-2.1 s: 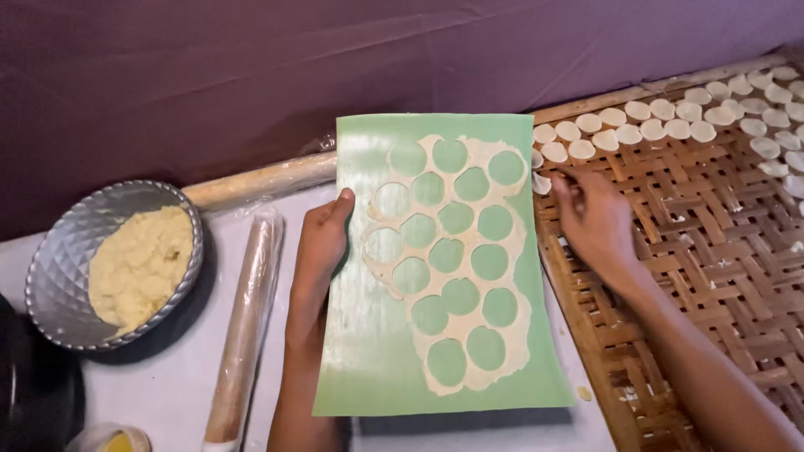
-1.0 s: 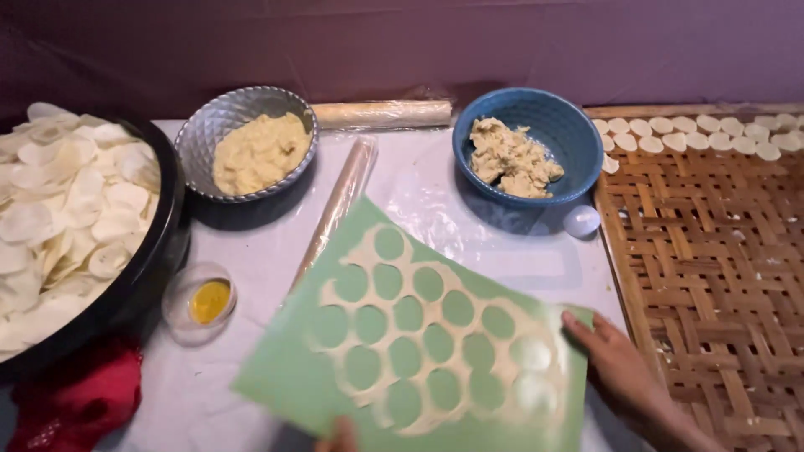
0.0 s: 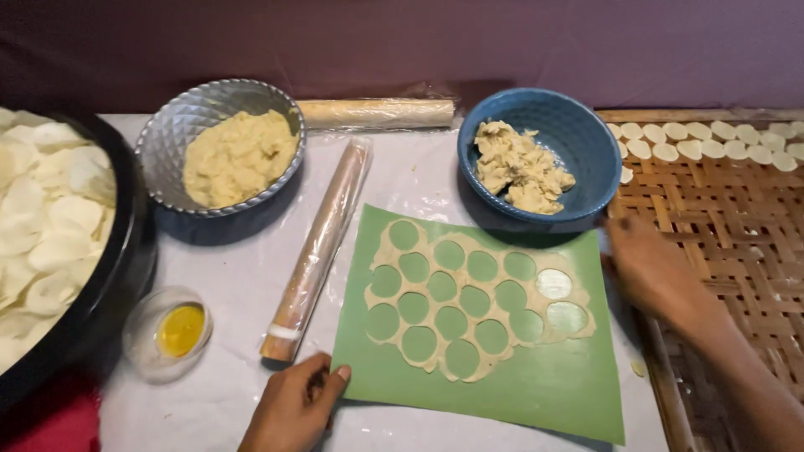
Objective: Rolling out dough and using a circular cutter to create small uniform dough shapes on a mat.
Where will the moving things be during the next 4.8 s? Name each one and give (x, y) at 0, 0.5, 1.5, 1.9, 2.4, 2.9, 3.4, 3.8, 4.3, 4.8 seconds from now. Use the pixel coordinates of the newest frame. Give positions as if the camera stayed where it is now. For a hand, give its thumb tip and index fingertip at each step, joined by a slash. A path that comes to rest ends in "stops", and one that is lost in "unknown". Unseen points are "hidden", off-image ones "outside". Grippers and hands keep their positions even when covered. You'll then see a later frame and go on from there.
green plastic mat: (477, 320) (464, 309) (465, 308) (464, 307) (469, 317) (472, 317) (470, 329) (469, 330) (471, 342) (475, 339)
small white round cutter: (602, 239) (596, 311) (522, 289) (534, 256) (487, 265) (428, 274) (406, 278) (387, 274) (376, 254) (385, 268)
thin sheet of dough: (467, 299) (455, 295) (441, 296) (433, 297) (429, 305) (422, 312) (424, 324) (424, 326) (436, 332) (446, 341)
left hand: (342, 375)/(335, 389) (339, 343)/(344, 357) (339, 343)/(348, 349) (342, 346)/(353, 349) (343, 359)/(353, 358) (347, 361)/(350, 371) (345, 363)/(345, 360) (345, 365)/(346, 360) (345, 358)/(345, 371) (345, 350)/(345, 366)
right hand: (606, 245)/(613, 242) (585, 317)/(612, 298) (515, 294)/(542, 285) (525, 267)/(545, 274) (485, 271)/(503, 268) (429, 283)/(448, 267) (409, 282)/(426, 269) (388, 281)/(404, 265) (371, 268)/(389, 262) (382, 292)/(399, 278)

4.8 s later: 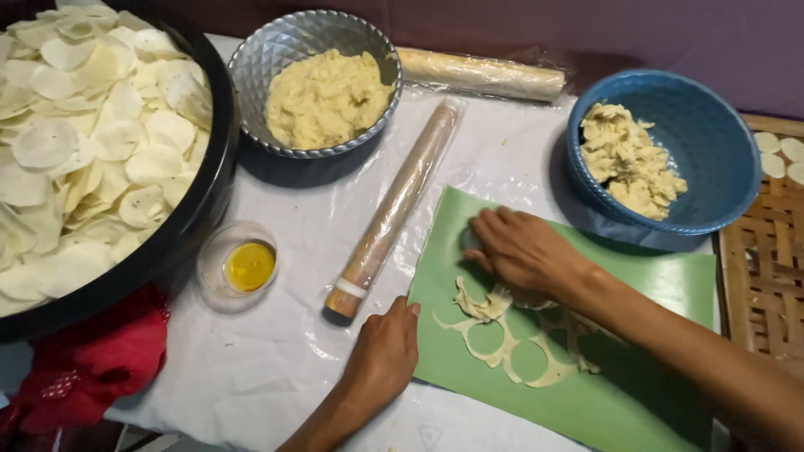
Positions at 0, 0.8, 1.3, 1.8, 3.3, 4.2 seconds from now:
green plastic mat: (565, 334) (570, 289) (579, 288) (580, 286) (589, 306) (589, 306)
small white round cutter: (471, 239) (530, 336) (535, 321) (566, 295) (563, 187) (563, 187)
thin sheet of dough: (518, 326) (541, 283) (556, 281) (548, 275) (523, 284) (592, 320)
left hand: (415, 313)/(411, 328) (415, 306)/(413, 324) (421, 306)/(416, 320) (421, 304)/(416, 322) (413, 317)/(402, 302) (516, 315)/(528, 292)
right hand: (462, 263)/(478, 252) (517, 372)/(523, 338) (502, 349)/(538, 338) (527, 309)/(563, 308) (513, 274)/(518, 218) (564, 340)/(561, 304)

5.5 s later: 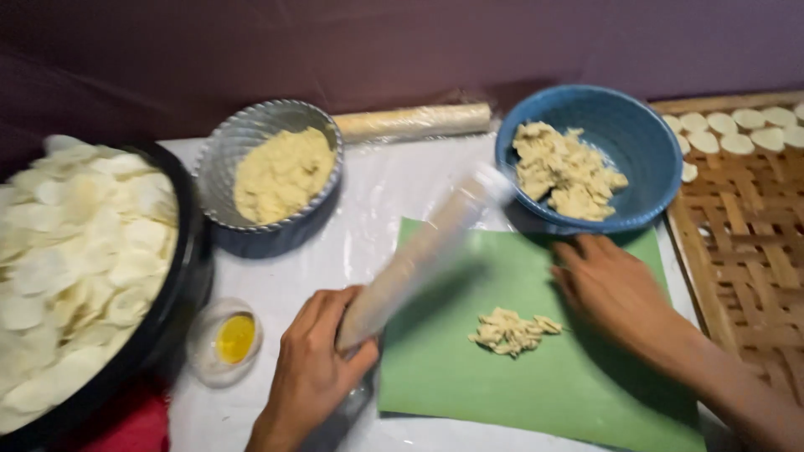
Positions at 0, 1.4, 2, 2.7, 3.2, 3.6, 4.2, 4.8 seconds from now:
plastic-wrapped rolling pin with white band: (415, 266) (473, 313) (475, 298) (476, 300) (474, 346) (478, 372) (473, 352) (475, 286)
left hand: (368, 341)/(359, 290) (437, 292)/(428, 255) (444, 266)/(421, 227) (444, 261)/(416, 217) (456, 353)/(430, 295) (447, 389)/(441, 345) (457, 361)/(431, 307) (461, 222)/(416, 184)
right hand: (552, 274)/(554, 245) (540, 306)/(538, 265) (537, 276)/(538, 236) (535, 280)/(542, 240) (538, 313)/(541, 273) (522, 256)/(506, 213) (537, 372)/(550, 311) (529, 236)/(544, 245)

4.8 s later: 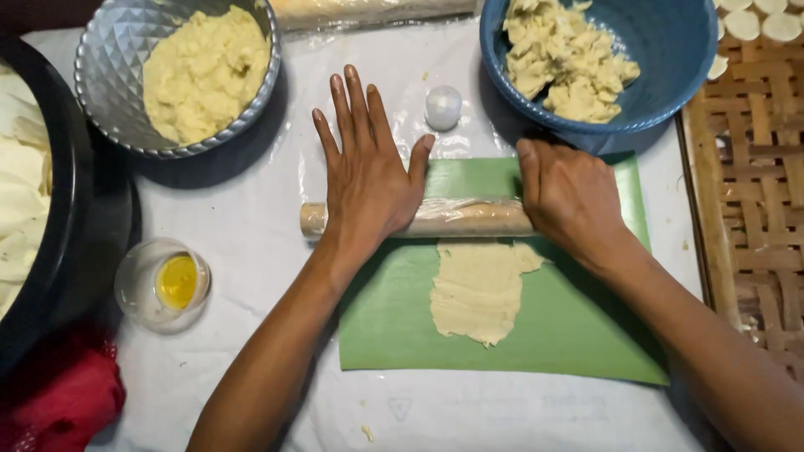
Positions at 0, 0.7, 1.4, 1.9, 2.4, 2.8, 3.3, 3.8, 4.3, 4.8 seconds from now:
plastic-wrapped rolling pin with white band: (450, 218) (454, 228) (460, 293) (467, 273) (476, 280) (486, 329) (491, 317) (487, 288) (483, 300) (492, 359)
left hand: (431, 141)/(371, 91) (430, 187)/(396, 129) (417, 300)/(393, 230) (453, 295)/(428, 254) (441, 261)/(415, 205) (463, 373)/(437, 311) (461, 367)/(439, 304) (464, 283)/(422, 222) (446, 326)/(435, 264) (446, 379)/(440, 335)
right hand: (516, 155)/(534, 164) (521, 190)/(527, 148) (503, 287)/(513, 237) (541, 218)/(549, 196) (527, 251)/(549, 187) (559, 346)/(564, 282) (561, 337)/(569, 272) (541, 260)/(561, 204) (544, 318)/(553, 248) (570, 379)/(569, 319)

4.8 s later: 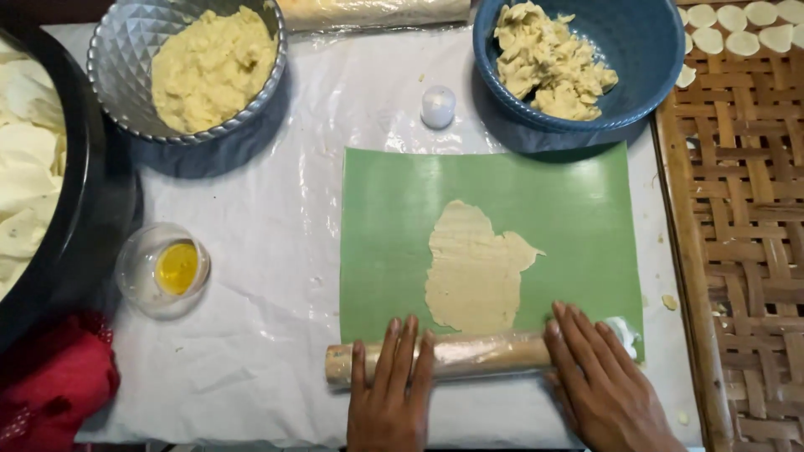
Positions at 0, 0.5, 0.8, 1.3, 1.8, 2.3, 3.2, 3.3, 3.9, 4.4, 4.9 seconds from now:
plastic-wrapped rolling pin with white band: (477, 354) (464, 278) (459, 286) (369, 198) (371, 194) (378, 194) (377, 193) stops
small lump of dough: hidden hidden hidden hidden hidden hidden (628, 56) (640, 46) (583, 59) (592, 72) (528, 209)
left hand: (433, 373)/(429, 329) (453, 230)/(416, 172) (434, 308)/(421, 266) (362, 226)/(337, 191) (362, 222)/(341, 187) (362, 221)/(340, 184) (364, 221)/(339, 181) (364, 222)/(340, 182) (364, 221)/(341, 180) (364, 221)/(342, 178) (367, 216)/(344, 176)
right hand: (551, 374)/(550, 316) (525, 207)/(536, 173) (564, 177)/(575, 176) (563, 132)/(599, 126) (588, 98)/(591, 98) (561, 113)/(593, 102) (640, 65)/(633, 37) (649, 52)/(644, 25) (589, 78)/(580, 56) (574, 76)/(590, 58) (551, 216)/(544, 197)

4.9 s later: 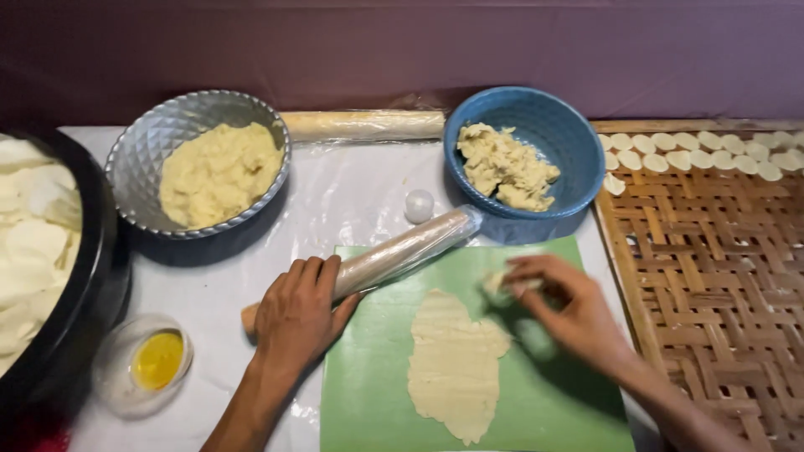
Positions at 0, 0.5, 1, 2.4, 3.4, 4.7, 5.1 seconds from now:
plastic-wrapped rolling pin with white band: (366, 270) (367, 272) (366, 271) (373, 278) (447, 328) (440, 333) (451, 385)
small lump of dough: (496, 285) (476, 298) (456, 296) (476, 298) stops
left hand: (355, 296)/(336, 261) (355, 296)/(334, 260) (356, 294)/(334, 259) (346, 307)/(339, 265) (413, 328)/(414, 282) (410, 280)/(377, 235) (408, 393)/(385, 335)
right hand: (515, 290)/(508, 274) (478, 335)/(489, 317) (474, 335)/(470, 295) (544, 355)/(506, 318) (513, 337)/(513, 287) (486, 297)/(511, 248) (504, 395)/(526, 325)

